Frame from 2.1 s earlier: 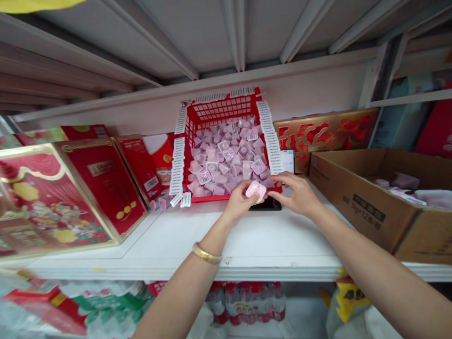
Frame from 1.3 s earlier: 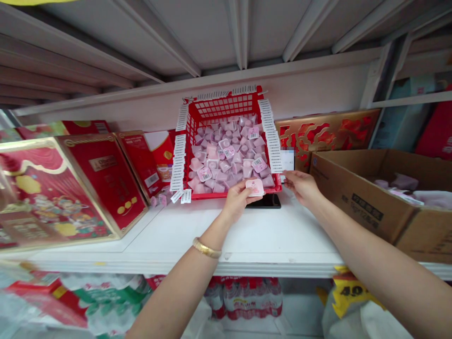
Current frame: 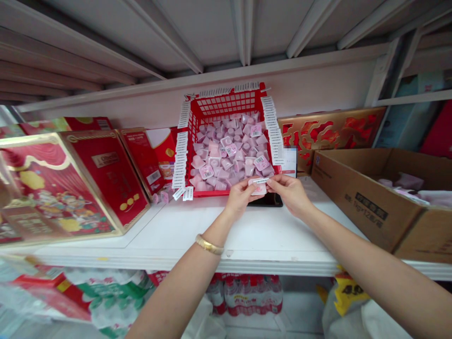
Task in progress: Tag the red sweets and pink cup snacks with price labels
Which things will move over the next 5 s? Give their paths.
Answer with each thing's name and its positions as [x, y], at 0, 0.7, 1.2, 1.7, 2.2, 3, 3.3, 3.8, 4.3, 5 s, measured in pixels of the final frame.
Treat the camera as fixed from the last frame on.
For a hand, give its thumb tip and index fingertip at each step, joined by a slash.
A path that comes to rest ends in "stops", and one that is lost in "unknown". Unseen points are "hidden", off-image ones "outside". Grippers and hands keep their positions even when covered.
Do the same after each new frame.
pale pink jelly cup: [258, 187] [258, 188] [256, 187] [262, 190] [262, 191] [262, 191] [271, 179] [405, 158] hidden hidden
white price label strip: [261, 180] [261, 180] [258, 178] [264, 183] [264, 184] [265, 184] [273, 172] [419, 143] hidden hidden
white price label strip: hidden [263, 182] [264, 184] [269, 166] [268, 166] [269, 165] [278, 150] outside [354, 132] [255, 170]
left hand: [261, 184]/[259, 180] [258, 181]/[260, 179] [256, 179]/[257, 179] [265, 189]/[265, 181] [264, 188]/[264, 183] [265, 188]/[265, 182] [270, 185]/[263, 173] [390, 162]/[385, 146] [277, 168]/[281, 157] [229, 176]/[225, 169]
right hand: [267, 181]/[269, 184] [267, 183]/[272, 185] [269, 182]/[273, 184] [264, 186]/[276, 172] [267, 185]/[275, 173] [267, 186]/[274, 172] [277, 175]/[284, 160] [423, 144]/outside [347, 166]/[358, 143] [263, 183]/[258, 176]

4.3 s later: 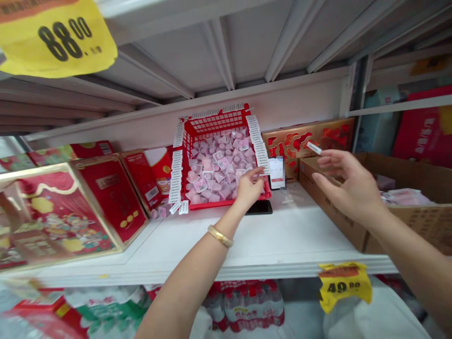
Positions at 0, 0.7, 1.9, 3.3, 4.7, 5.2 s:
pink jelly cup with purple lid: hidden hidden [227, 179] [245, 196] stops
white price label strip: [314, 148] [243, 182] [246, 180] [249, 171] [243, 190] [243, 189]
left hand: [261, 179]/[265, 169] [222, 189]/[218, 182] [233, 186]/[225, 175] [248, 197]/[247, 188] [249, 193]/[247, 189] [248, 192]/[246, 190]
right hand: [313, 176]/[319, 157] [250, 194]/[246, 187] [251, 193]/[249, 184] [250, 190]/[256, 178] [246, 191]/[251, 191] [246, 192]/[250, 192]

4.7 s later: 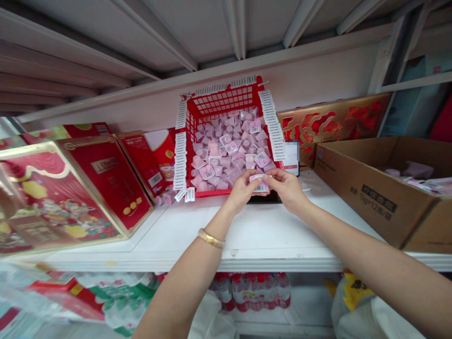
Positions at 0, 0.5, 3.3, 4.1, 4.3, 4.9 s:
left hand: [265, 179]/[261, 175] [263, 178]/[259, 176] [212, 156]/[208, 131] [239, 170]/[241, 169] [254, 172]/[248, 173] [257, 174]/[257, 169]
right hand: [262, 177]/[266, 177] [262, 177]/[264, 178] [296, 166]/[288, 154] [263, 181]/[259, 181] [265, 176]/[263, 170] [284, 159]/[285, 160]

